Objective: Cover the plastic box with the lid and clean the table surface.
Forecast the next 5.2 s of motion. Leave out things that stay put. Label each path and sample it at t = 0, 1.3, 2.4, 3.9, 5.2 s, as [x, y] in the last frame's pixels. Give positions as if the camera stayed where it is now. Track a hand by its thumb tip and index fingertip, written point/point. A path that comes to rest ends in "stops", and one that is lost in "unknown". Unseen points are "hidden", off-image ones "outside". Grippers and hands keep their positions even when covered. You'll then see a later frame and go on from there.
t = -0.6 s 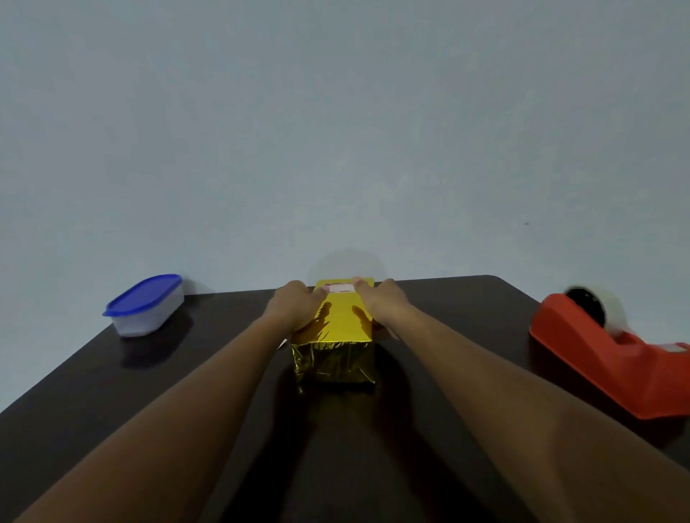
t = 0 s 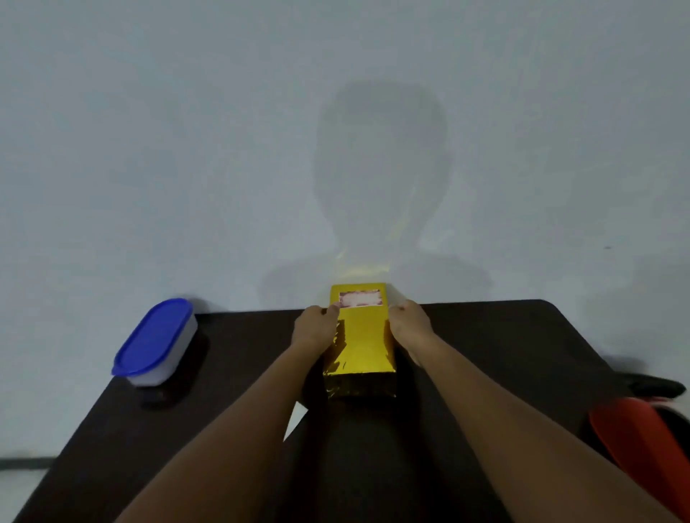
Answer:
wide white paper scrap: [294, 418] hidden [275, 431] [263, 469] outside
left hand: [334, 304]/[328, 327] [331, 360]/[324, 364] [206, 506]/[205, 465] [209, 468]/[222, 429] outside
right hand: [397, 306]/[393, 310] [394, 352]/[386, 371] [262, 430]/[282, 398] [243, 456]/[243, 462] outside

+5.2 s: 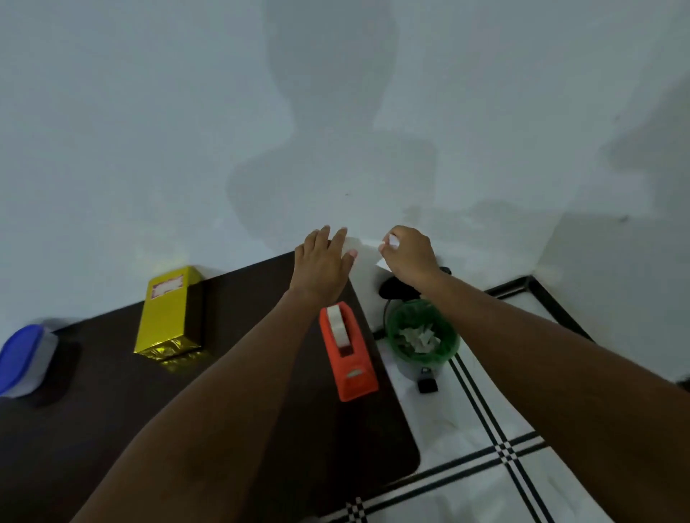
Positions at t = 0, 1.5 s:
wide white paper scrap: [388, 252] [441, 324]
left hand: [352, 251]/[342, 229] [419, 315]/[410, 317]
right hand: [385, 242]/[386, 247] [439, 320]/[441, 321]

